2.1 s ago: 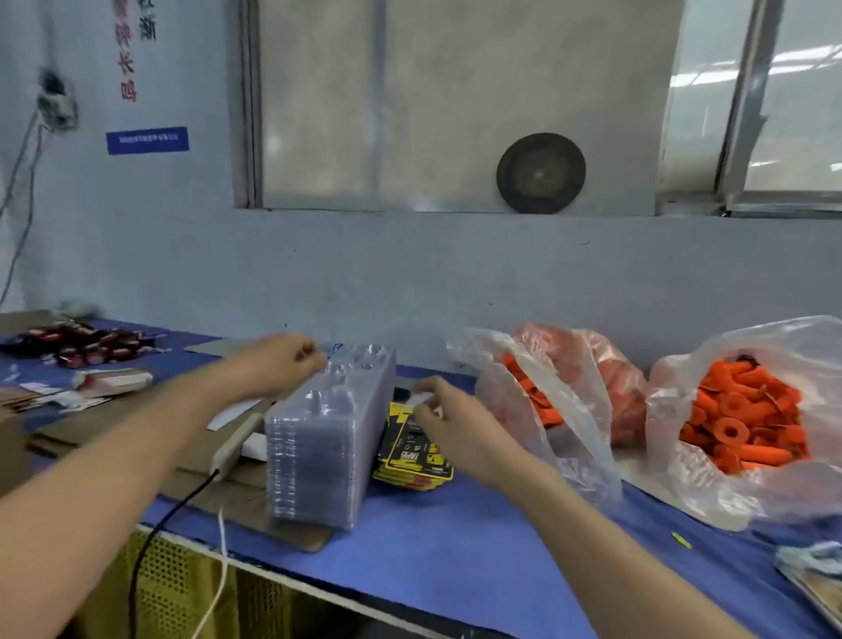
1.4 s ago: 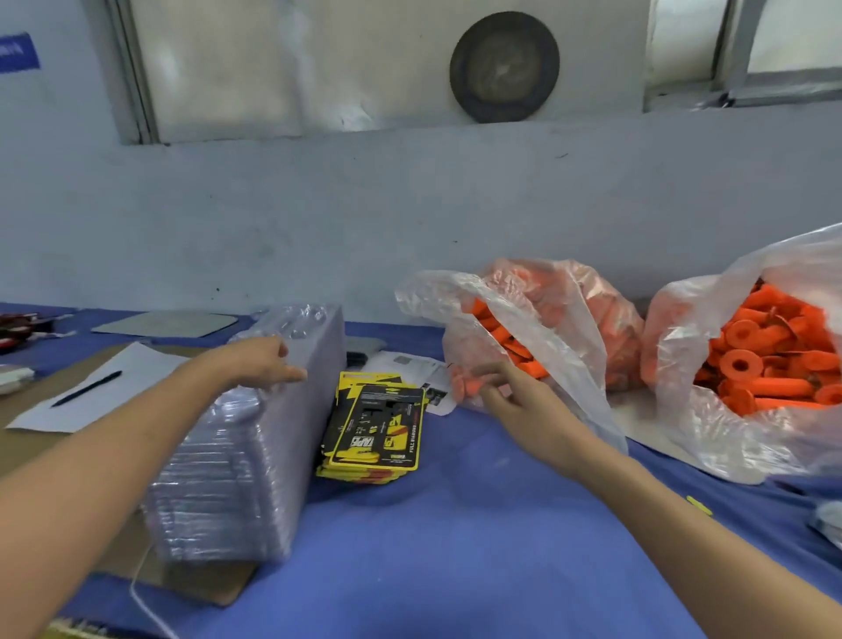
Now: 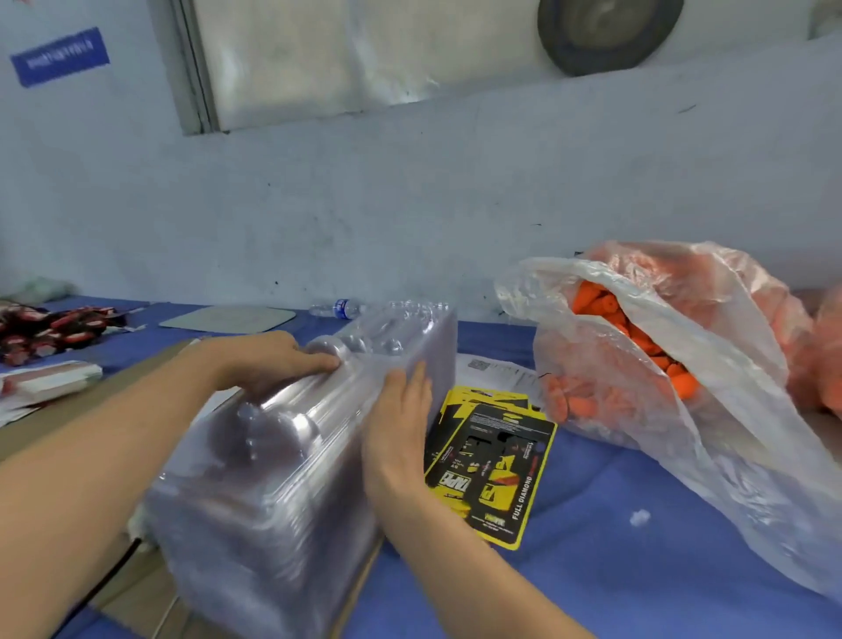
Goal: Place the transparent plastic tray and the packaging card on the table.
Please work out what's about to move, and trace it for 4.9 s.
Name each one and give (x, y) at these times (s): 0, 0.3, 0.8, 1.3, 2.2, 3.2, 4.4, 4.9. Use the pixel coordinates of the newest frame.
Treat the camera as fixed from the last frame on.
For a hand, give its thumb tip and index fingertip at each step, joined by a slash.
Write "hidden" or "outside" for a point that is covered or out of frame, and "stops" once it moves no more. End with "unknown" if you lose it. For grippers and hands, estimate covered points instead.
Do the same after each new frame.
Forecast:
clear plastic clamshell tray: (329, 382) (325, 366) (330, 342) (383, 252) outside outside outside outside
black and yellow packaging card: (489, 472) (489, 472) (489, 472) (489, 472) (489, 472) (488, 462) outside (707, 540)
left hand: (341, 357)/(303, 388) (340, 341)/(304, 357) (337, 335)/(313, 333) (431, 160)/(419, 152) outside (532, 505)/(504, 471) (690, 441)/(717, 464) (573, 497)/(578, 495)
right hand: (397, 371)/(413, 355) (341, 346)/(353, 329) (348, 347)/(358, 322) (443, 213)/(408, 223) outside (831, 621)/(784, 561) outside (799, 627)/(771, 542)

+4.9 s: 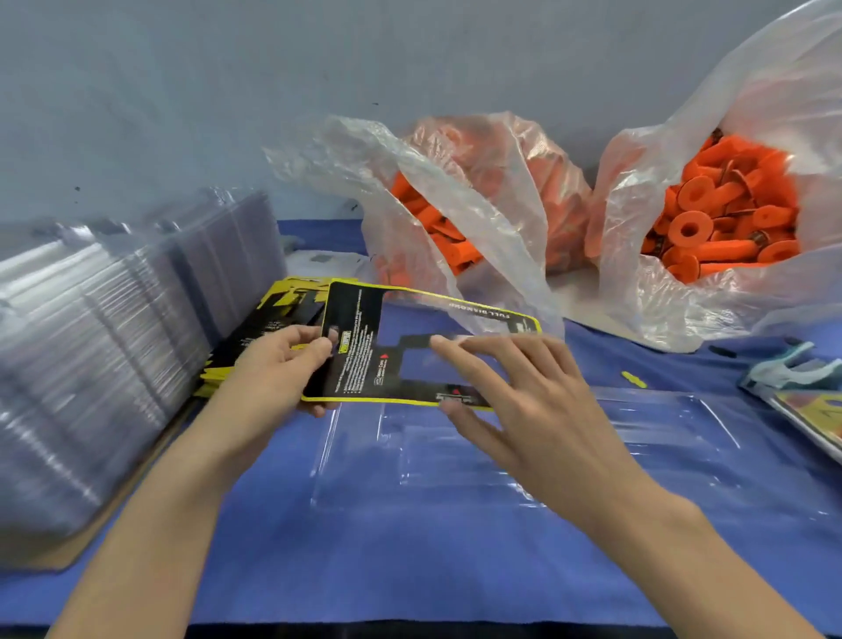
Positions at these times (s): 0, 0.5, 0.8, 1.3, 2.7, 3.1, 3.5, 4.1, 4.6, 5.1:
clear plastic clamshell tray: (559, 451) (559, 452) (576, 452) (567, 448) (556, 453) (553, 452) (551, 450) (557, 448) stops
black and yellow packaging card: (421, 349) (414, 436) (445, 442) (446, 443) (433, 448) (407, 437) (424, 438) (439, 435) (442, 440) (433, 437)
left hand: (328, 339)/(339, 339) (314, 412)/(325, 413) (355, 416)/(354, 412) (348, 425)/(347, 400) (453, 409)/(456, 390) (441, 412)/(444, 392) (466, 415)/(466, 391) (334, 381)/(337, 380) (392, 373)/(362, 400) (392, 381)/(348, 395)
right hand: (453, 389)/(444, 334) (555, 391)/(527, 365) (551, 394)/(526, 371) (534, 405)/(519, 393) (524, 388)/(510, 369) (528, 390)/(506, 379) (522, 388)/(508, 389) (533, 391)/(519, 389) (532, 392)/(520, 388) (460, 459)/(454, 403)

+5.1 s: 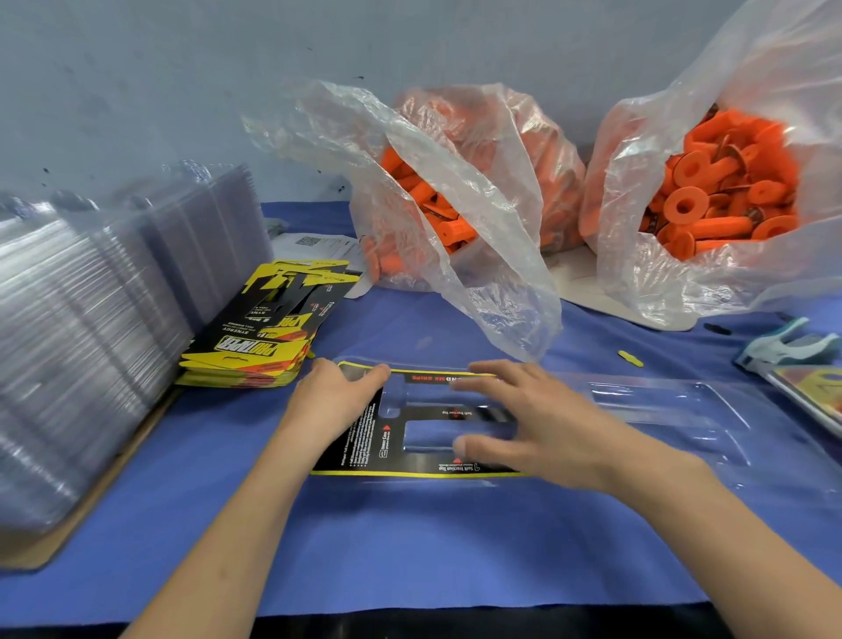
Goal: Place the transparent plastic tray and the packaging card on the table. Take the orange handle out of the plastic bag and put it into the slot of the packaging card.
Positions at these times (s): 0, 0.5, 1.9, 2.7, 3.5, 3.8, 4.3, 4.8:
orange rubber handle grip: (685, 206) (685, 206) (685, 206) (745, 161) (532, 342) (520, 325) (505, 344) (494, 291)
left hand: (385, 364)/(340, 380) (361, 452)/(332, 397) (732, 225)/(722, 223) (770, 176)/(751, 130) (520, 310)/(533, 285) (479, 297)/(489, 280) (467, 317)/(469, 285) (504, 323)/(471, 253)
right hand: (458, 441)/(450, 384) (461, 465)/(451, 394) (754, 257)/(749, 239) (761, 268)/(766, 244) (530, 374)/(500, 345) (529, 351)/(488, 300) (504, 361)/(486, 328) (482, 351)/(472, 314)

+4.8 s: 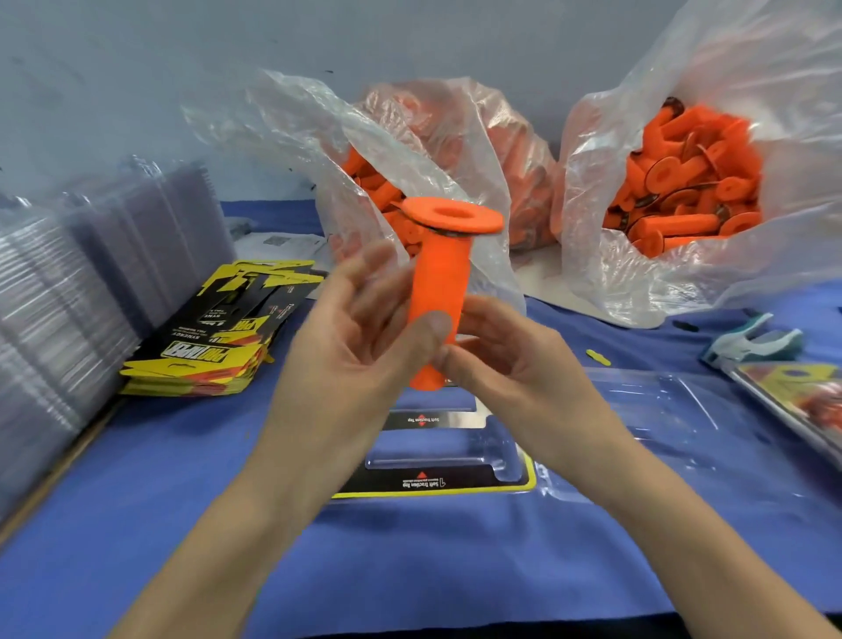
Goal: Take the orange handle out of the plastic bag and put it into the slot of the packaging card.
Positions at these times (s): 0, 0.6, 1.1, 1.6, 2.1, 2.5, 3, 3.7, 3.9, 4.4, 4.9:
orange rubber handle grip: (439, 290) (427, 377) (458, 438) (458, 445) (441, 449) stops
orange rubber handle grip: hidden hidden hidden hidden hidden hidden (463, 262) (498, 306) (487, 316) (427, 336) (414, 381)
left hand: (443, 325)/(412, 250) (438, 408)/(450, 368) (473, 464)/(475, 419) (462, 448)/(474, 426) (432, 237)/(427, 237) (431, 204)/(419, 218) (457, 288)/(448, 275) (483, 338)/(494, 295) (481, 341)/(483, 304) (428, 346)/(410, 343) (357, 369)/(361, 394)
right hand: (428, 355)/(419, 315) (523, 351)/(500, 330) (508, 407)/(478, 392) (512, 392)/(483, 388) (533, 297)/(504, 286) (533, 290)/(504, 280) (488, 268)/(457, 256) (462, 330)/(444, 296) (451, 343)/(438, 318) (405, 359)/(403, 287) (432, 386)/(418, 356)

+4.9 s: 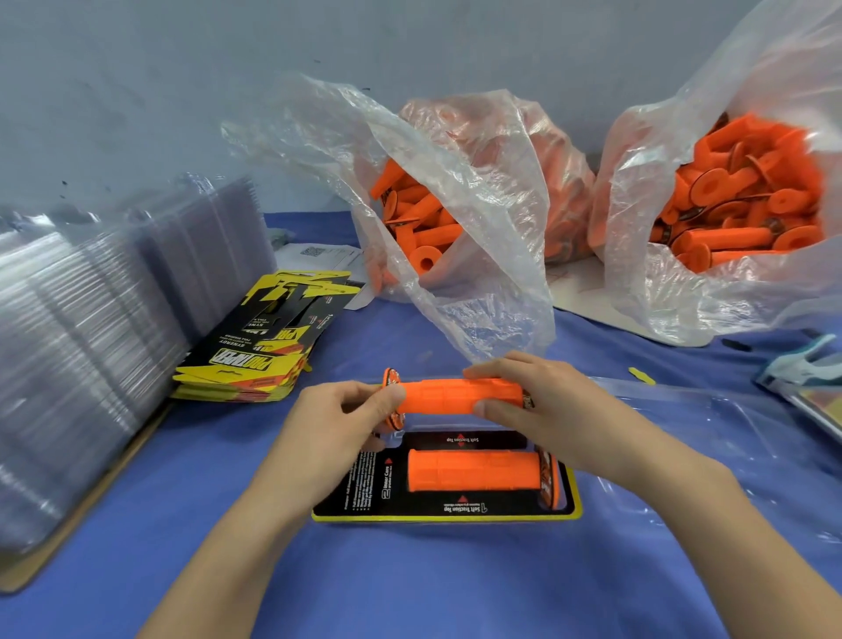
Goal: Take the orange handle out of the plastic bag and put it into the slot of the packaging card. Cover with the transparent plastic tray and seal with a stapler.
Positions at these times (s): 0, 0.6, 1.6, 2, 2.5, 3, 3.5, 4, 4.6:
clear plastic clamshell tray: (572, 448) (572, 448) (578, 453) (581, 461) (580, 449) (579, 444) (567, 452) (577, 460) (473, 471)
black and yellow packaging card: (445, 448) (445, 448) (445, 448) (449, 446) (446, 437) (447, 432) (434, 438) (459, 454) (468, 469)
orange rubber handle grip: (479, 472) (479, 472) (479, 472) (479, 472) (479, 472) (479, 472) (479, 472) (503, 482) (515, 496)
orange rubber handle grip: (455, 397) (450, 413) (459, 416) (464, 418) (455, 414) (455, 414) (455, 414) (475, 430) (492, 443)
left hand: (399, 382)/(402, 407) (381, 391)/(389, 423) (458, 420)/(464, 403) (457, 433)/(459, 416) (346, 400)/(356, 419) (390, 392)/(398, 395) (356, 385)/(355, 372) (337, 416)/(356, 403) (346, 390)/(377, 413)
right hand: (473, 401)/(458, 371) (473, 410)/(458, 382) (508, 383)/(484, 364) (606, 444)/(578, 469) (654, 499)/(608, 516) (672, 480)/(633, 463) (666, 499)/(653, 462) (652, 474)/(653, 417) (530, 538)/(518, 476)

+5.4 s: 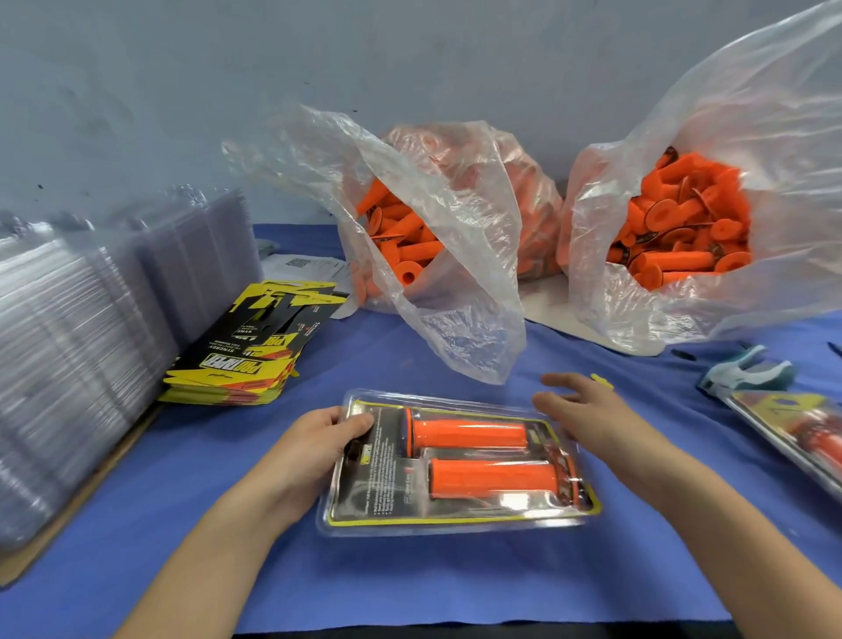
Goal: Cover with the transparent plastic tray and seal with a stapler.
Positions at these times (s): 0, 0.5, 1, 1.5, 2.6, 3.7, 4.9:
clear plastic clamshell tray: (458, 464) (470, 465) (472, 467) (476, 468) (471, 462) (509, 450) (511, 448)
black and yellow packaging card: (455, 464) (467, 464) (469, 467) (473, 468) (470, 462) (509, 450) (511, 448)
orange rubber handle grip: (500, 478) (514, 476) (517, 478) (518, 476) (488, 472) (525, 472) (535, 479)
orange rubber handle grip: (466, 433) (473, 427) (476, 427) (478, 425) (460, 425) (492, 425) (501, 426)
left hand: (371, 419)/(381, 434) (375, 422)/(392, 432) (377, 406)/(397, 421) (372, 407)/(396, 401) (374, 388)/(399, 395) (406, 431)/(411, 424) (436, 492)/(438, 493)
right hand: (532, 396)/(533, 378) (531, 400)/(519, 416) (539, 392)/(521, 396) (540, 393)/(524, 387) (414, 384)/(408, 393) (467, 380)/(454, 391) (470, 378)/(454, 387)

